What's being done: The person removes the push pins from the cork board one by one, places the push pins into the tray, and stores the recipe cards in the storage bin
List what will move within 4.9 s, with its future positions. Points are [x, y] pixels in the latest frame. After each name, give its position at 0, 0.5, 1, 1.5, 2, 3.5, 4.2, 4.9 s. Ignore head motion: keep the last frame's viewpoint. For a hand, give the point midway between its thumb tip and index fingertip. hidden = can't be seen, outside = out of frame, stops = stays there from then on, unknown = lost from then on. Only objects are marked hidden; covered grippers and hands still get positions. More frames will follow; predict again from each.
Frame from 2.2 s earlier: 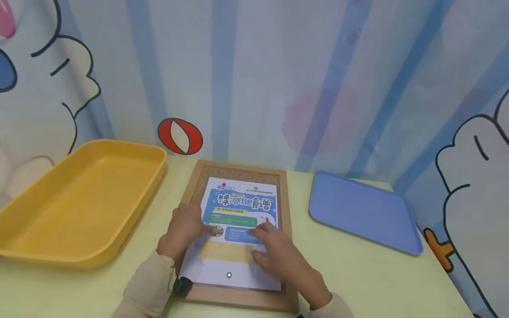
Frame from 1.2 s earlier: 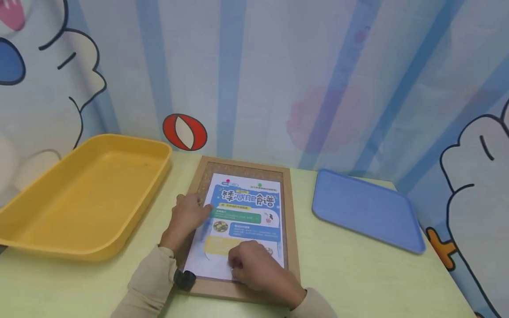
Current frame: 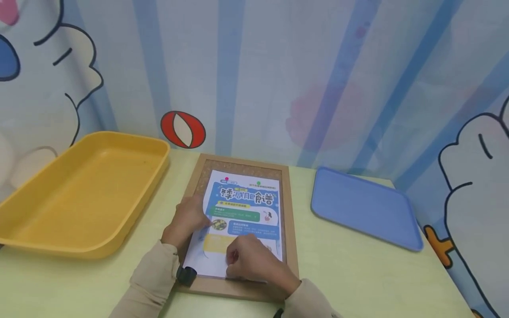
silver push pin: hidden hidden hidden [263, 233] [282, 222] [317, 211] [348, 207] [361, 207]
right hand: [230, 264] [228, 266] [231, 262] [259, 227] [276, 217] [319, 201] [348, 196] [351, 199]

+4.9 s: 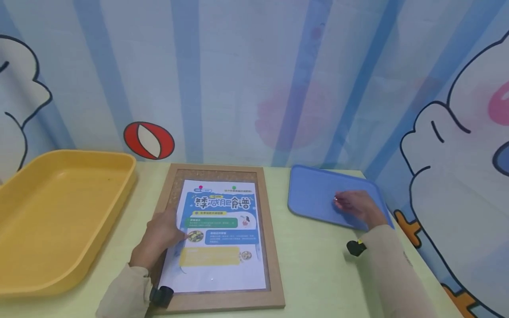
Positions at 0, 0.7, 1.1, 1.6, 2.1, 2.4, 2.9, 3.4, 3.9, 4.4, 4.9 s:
right hand: [327, 193] [325, 197] [324, 197] [323, 198] [322, 186] [310, 180] [283, 174] [249, 182] [234, 186] stops

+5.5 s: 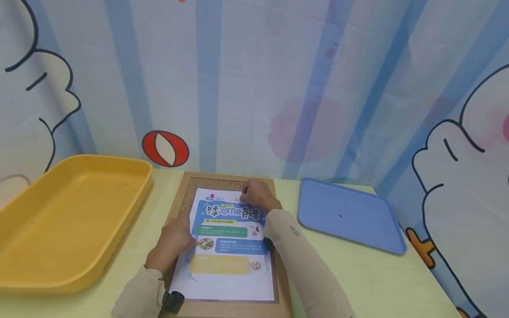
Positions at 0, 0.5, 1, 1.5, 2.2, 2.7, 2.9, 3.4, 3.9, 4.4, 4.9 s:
right hand: [241, 195] [241, 194] [242, 195] [242, 197] [246, 195] [266, 188] [277, 187] [301, 191] [327, 196] [340, 206] [338, 210]

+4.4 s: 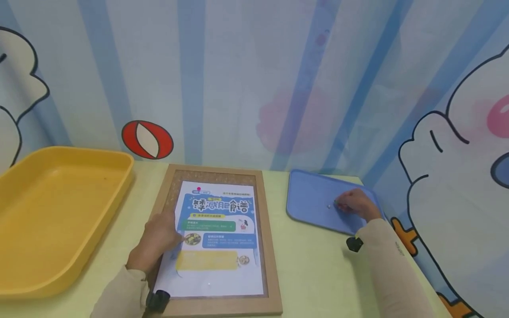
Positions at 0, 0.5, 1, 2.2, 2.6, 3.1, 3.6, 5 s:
right hand: [328, 198] [326, 201] [326, 203] [295, 178] [264, 176] [223, 183] [206, 186] [198, 186]

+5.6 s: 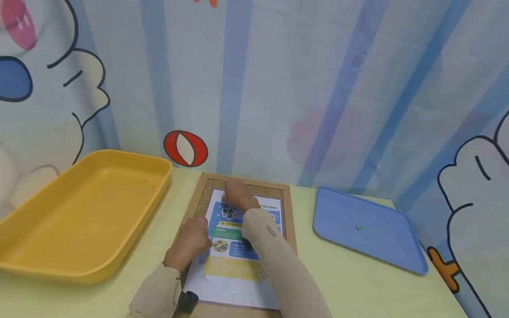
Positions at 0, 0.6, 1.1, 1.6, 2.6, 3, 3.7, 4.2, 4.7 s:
pink push pin: hidden hidden hidden hidden hidden [256, 194] [311, 199] [352, 210] hidden
right hand: [226, 196] [225, 195] [228, 194] [231, 193] [241, 189] [254, 184] [308, 187] [344, 199] [357, 214]

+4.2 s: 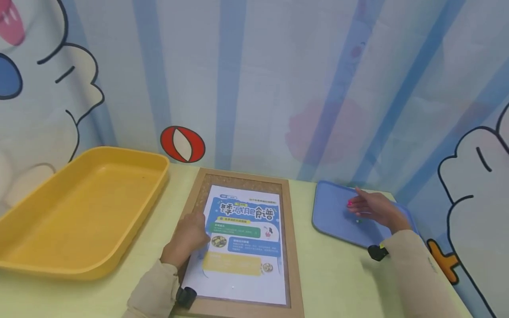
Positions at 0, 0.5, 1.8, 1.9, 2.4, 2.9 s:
pink push pin: [351, 204] hidden hidden hidden hidden [361, 219]
right hand: [343, 193] [356, 208] [353, 213] [354, 212] [334, 200] [287, 212]

